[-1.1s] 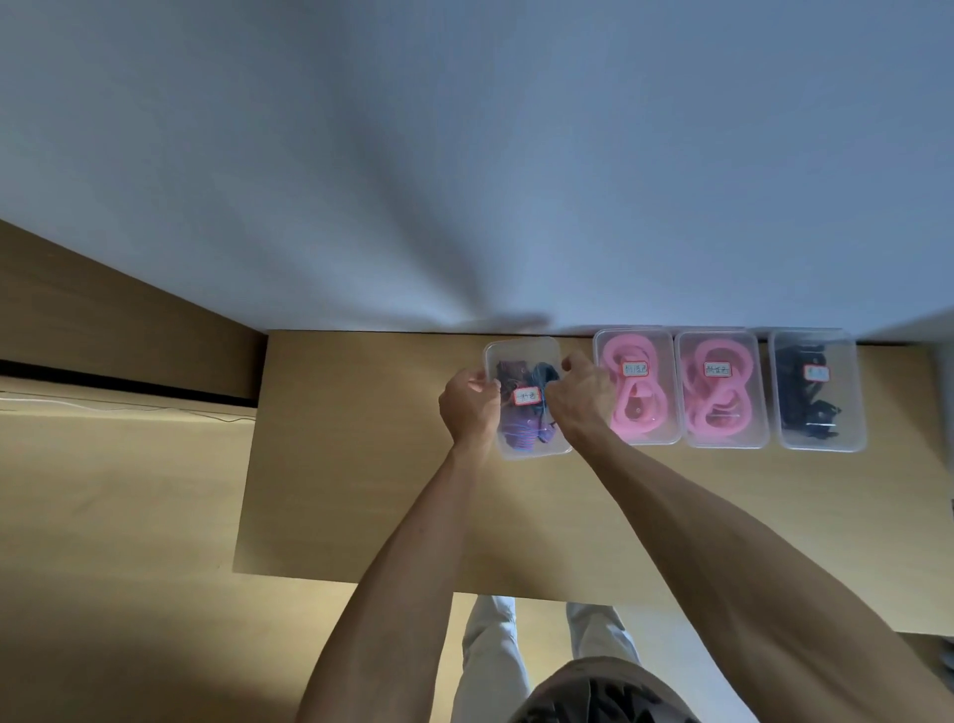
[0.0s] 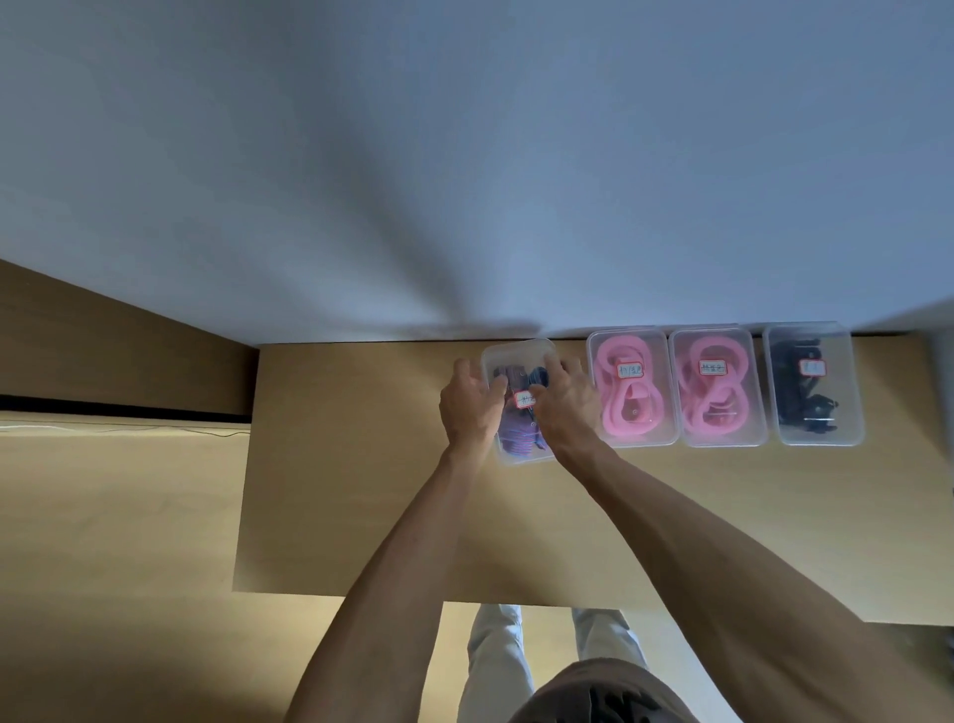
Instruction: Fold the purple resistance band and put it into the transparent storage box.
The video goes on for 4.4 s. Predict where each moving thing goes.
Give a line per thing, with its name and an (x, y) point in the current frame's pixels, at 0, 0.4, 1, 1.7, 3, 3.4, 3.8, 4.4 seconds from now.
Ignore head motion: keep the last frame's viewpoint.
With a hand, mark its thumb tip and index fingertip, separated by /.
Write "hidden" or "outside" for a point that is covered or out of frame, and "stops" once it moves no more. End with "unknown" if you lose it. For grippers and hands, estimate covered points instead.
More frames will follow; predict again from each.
transparent storage box with purple band: (522, 404) (521, 405) (524, 408) (534, 414) (530, 425) stops
transparent lid with label: (523, 400) (522, 399) (558, 403) (546, 417) (537, 424) (534, 422) (541, 423) (542, 425)
left hand: (499, 379)/(482, 375) (497, 380)/(493, 362) (519, 405)/(511, 379) (486, 397)/(498, 396) (495, 402)/(495, 400) (498, 402)/(476, 400) (494, 402)/(498, 402) (485, 403)/(481, 401)
right hand: (540, 390)/(545, 358) (537, 386)/(552, 355) (603, 385)/(594, 361) (582, 398)/(575, 371) (573, 401)/(562, 378) (560, 401)/(560, 376) (571, 403)/(567, 374) (574, 400)/(570, 375)

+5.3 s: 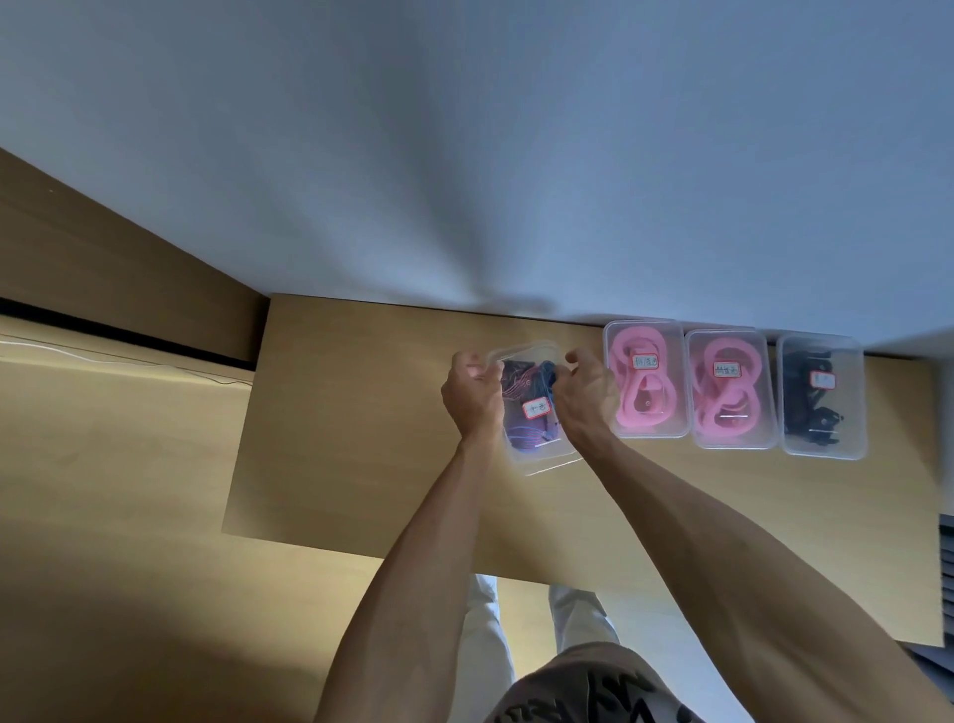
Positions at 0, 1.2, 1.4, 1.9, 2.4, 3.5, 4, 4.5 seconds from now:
transparent lid with label: (535, 408) (528, 400) (526, 402) (524, 411) (533, 417) (534, 399) (528, 397) (528, 389)
left hand: (494, 362)/(485, 361) (493, 349)/(497, 361) (493, 350)/(490, 359) (514, 396)/(509, 365) (503, 433)/(506, 420) (493, 431)/(495, 437) (487, 389)/(494, 387) (494, 350)/(498, 359)
right hand: (564, 369)/(568, 360) (556, 356)/(558, 362) (552, 360)/(556, 351) (528, 398)/(560, 368) (570, 431)/(570, 447) (574, 433)/(573, 409) (569, 414)/(570, 386) (571, 370)/(568, 360)

